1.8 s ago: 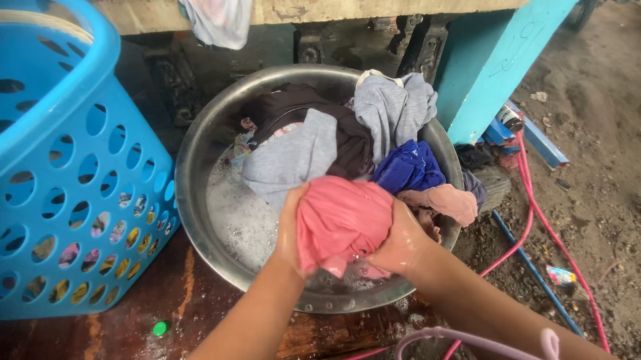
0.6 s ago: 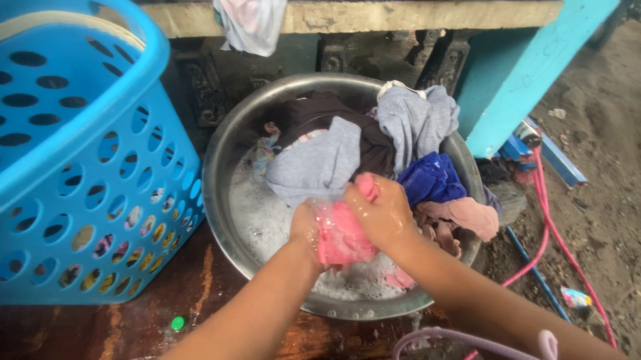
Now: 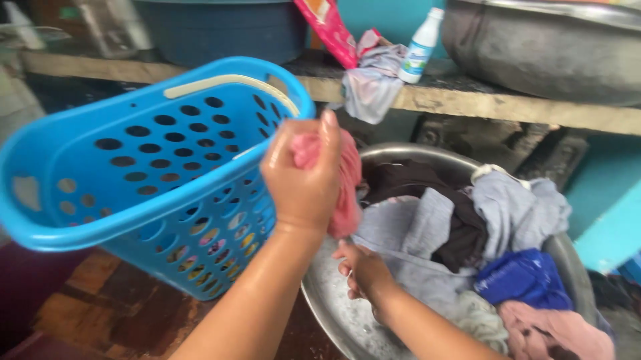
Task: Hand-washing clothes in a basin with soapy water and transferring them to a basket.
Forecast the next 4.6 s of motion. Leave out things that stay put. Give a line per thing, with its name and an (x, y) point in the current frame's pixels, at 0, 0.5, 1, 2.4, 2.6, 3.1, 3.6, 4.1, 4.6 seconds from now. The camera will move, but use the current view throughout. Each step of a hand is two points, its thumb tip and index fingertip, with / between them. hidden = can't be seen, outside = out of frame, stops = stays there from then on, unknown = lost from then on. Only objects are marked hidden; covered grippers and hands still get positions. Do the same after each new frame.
coral pink garment: (335, 175) (161, 187) (214, 240) stops
small grey-green cloth: (479, 320) (479, 320) (479, 320) hidden (428, 306) (407, 327) (375, 292) (380, 286) (391, 323)
left hand: (332, 120)/(327, 134) (228, 132)/(187, 117) (402, 304)/(411, 304) (408, 302)/(429, 318) (419, 331)/(419, 303) (396, 292)/(409, 302) (400, 292)/(421, 314) (374, 279)/(410, 314) (379, 297)/(390, 306)
right hand: (342, 246)/(335, 259) (339, 290)/(341, 300) (459, 349)/(485, 311) (400, 305)/(398, 311) (353, 285)/(370, 313) (414, 305)/(425, 315) (358, 278)/(371, 295) (371, 273)/(375, 286) (399, 353)/(409, 322)

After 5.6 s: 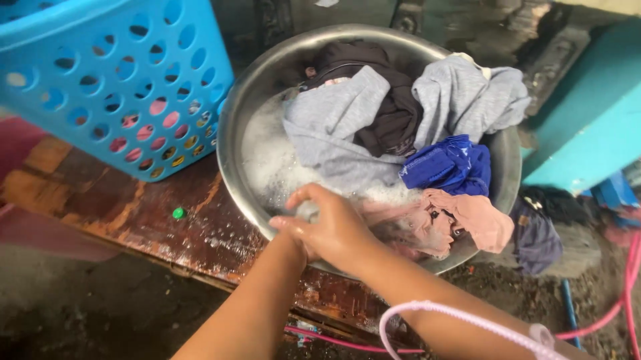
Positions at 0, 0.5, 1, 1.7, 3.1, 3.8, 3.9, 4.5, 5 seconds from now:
small grey-green cloth: (306, 212) (333, 228) (299, 199) (294, 216) (289, 224) (275, 200) (276, 194) (280, 209) (246, 196)
left hand: (307, 208)/(324, 216) (309, 199)/(339, 205) (329, 203)/(346, 207) (288, 188)/(308, 202) (276, 188)/(280, 206) (269, 176)/(272, 184) (262, 166)/(256, 173) (263, 175)/(263, 179) (219, 175)/(243, 175)
right hand: (280, 221)/(292, 207) (338, 206)/(359, 218) (267, 189)/(282, 195) (311, 240)/(319, 212) (285, 187)/(285, 184) (266, 207)/(277, 170) (266, 209)/(279, 169) (301, 227)/(302, 222) (229, 197)/(227, 177)

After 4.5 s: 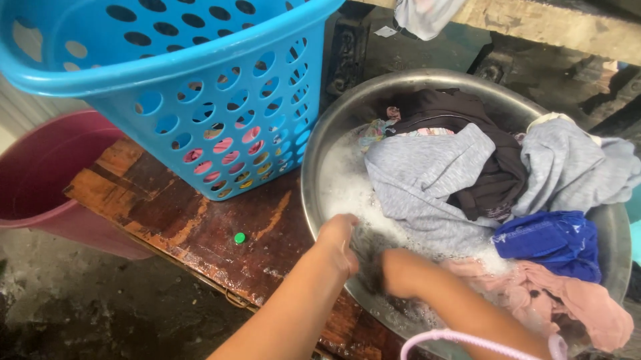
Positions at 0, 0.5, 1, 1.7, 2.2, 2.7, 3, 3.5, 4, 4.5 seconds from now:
small grey-green cloth: (367, 255) (352, 246) (354, 232) (349, 247) (356, 247) (381, 274) (363, 248) (378, 263) (401, 236) (432, 259)
left hand: (357, 219)/(349, 219) (322, 218)/(345, 221) (287, 170)/(295, 182) (356, 215)/(380, 232) (347, 222)/(372, 243) (346, 218)/(349, 246) (363, 228)/(388, 247) (370, 230)/(389, 244) (392, 219)/(422, 241) (419, 225)/(444, 237)
right hand: (388, 278)/(385, 270) (338, 248)/(334, 224) (372, 244)/(373, 229) (333, 218)/(341, 226) (353, 219)/(377, 218) (392, 259)/(400, 276) (370, 208)/(360, 199) (370, 239)/(382, 235) (400, 216)/(392, 218) (433, 196)/(442, 230)

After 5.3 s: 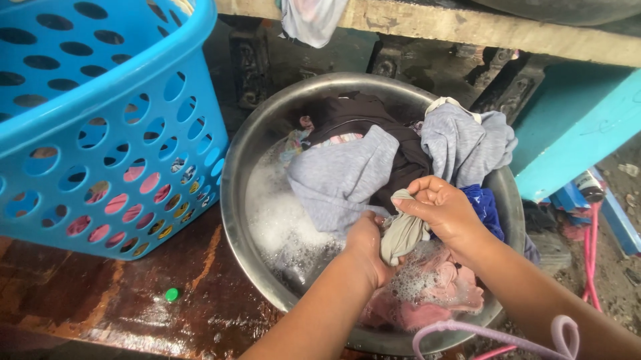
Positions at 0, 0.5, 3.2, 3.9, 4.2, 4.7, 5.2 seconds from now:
small grey-green cloth: (403, 230) (395, 219) (391, 228) (370, 230) (382, 230) (402, 255) (367, 282)
left hand: (374, 213)/(384, 220) (374, 212)/(383, 217) (366, 213)/(381, 219) (342, 215)/(358, 220) (353, 215)/(366, 221) (391, 213)/(393, 226) (357, 245)/(359, 245)
right hand: (400, 201)/(403, 192) (427, 206)/(418, 192) outside/(599, 172) (440, 290)/(436, 286) (390, 309)/(379, 293) (415, 218)/(394, 218) (380, 299)/(382, 279)

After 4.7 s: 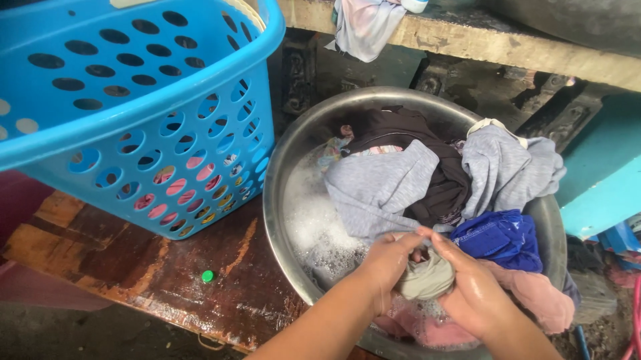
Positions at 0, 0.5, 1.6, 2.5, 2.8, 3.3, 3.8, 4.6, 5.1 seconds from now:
small grey-green cloth: (427, 276) (388, 301) (385, 304) (428, 243) (432, 267) (420, 251) (417, 198) (412, 89) (281, 129)
left hand: (420, 231)/(420, 245) (381, 259)/(382, 260) (375, 255)/(385, 272) (401, 278)/(387, 256) (470, 282)/(441, 239) (430, 230)/(446, 234) (400, 251)/(427, 259) (309, 219)/(306, 206) (304, 257)/(309, 250)
right hand: (444, 240)/(422, 237) (398, 318)/(402, 297) (376, 254)/(382, 272) (458, 216)/(449, 206) (442, 245)/(417, 243) (447, 240)/(451, 242) (419, 261)/(425, 280) (355, 83)/(410, 73) (278, 118)/(287, 97)

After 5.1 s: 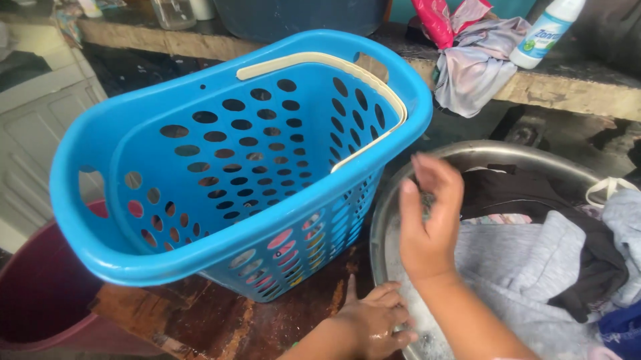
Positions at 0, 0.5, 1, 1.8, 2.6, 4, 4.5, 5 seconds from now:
small grey-green cloth: (376, 188) (250, 222) hidden hidden hidden hidden hidden hidden
multicolored floral cloth: (425, 211) (425, 211) (418, 236) outside outside outside (480, 341) (465, 312)
left hand: (413, 342)/(409, 328) (424, 351)/(406, 321) (423, 319)/(419, 307) outside outside (483, 324)/(519, 355) (450, 300)/(440, 302) (439, 300)/(456, 322)
right hand: (403, 190)/(415, 167) (408, 264)/(412, 229) (421, 296)/(413, 290) outside outside (485, 352)/outside (450, 346)/(446, 337) (445, 312)/(449, 318)

